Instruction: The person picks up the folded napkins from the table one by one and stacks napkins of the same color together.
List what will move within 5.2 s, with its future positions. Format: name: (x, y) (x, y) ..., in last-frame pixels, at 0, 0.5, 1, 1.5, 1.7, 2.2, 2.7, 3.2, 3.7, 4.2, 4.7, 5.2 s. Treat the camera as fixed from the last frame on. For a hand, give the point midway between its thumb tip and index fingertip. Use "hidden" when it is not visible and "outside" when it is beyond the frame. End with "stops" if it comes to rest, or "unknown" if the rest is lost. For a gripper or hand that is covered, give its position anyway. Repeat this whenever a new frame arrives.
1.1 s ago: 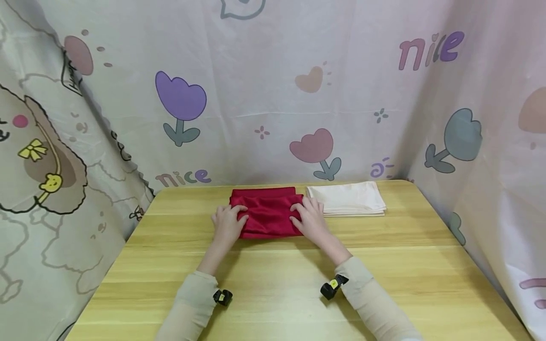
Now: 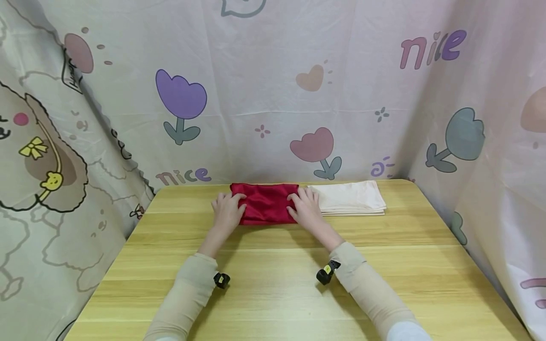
folded red satin napkin: (266, 204) (265, 199) (263, 195) (262, 194) (261, 194) stops
left hand: (240, 201) (237, 196) (235, 193) (234, 193) (234, 193) (235, 194) (236, 194) (237, 197) (236, 198) (235, 199) (232, 200) (227, 201)

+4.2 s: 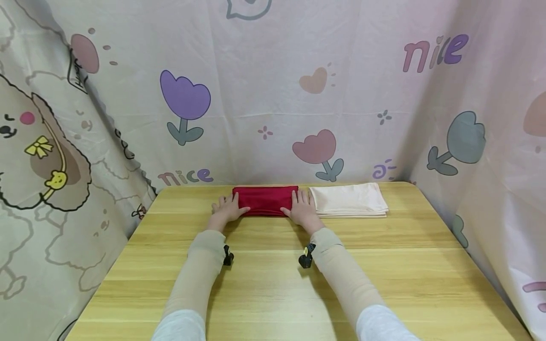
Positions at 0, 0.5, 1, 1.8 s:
left hand: (237, 200) (235, 201) (230, 202) (220, 203)
right hand: (282, 200) (283, 200) (286, 200) (295, 196)

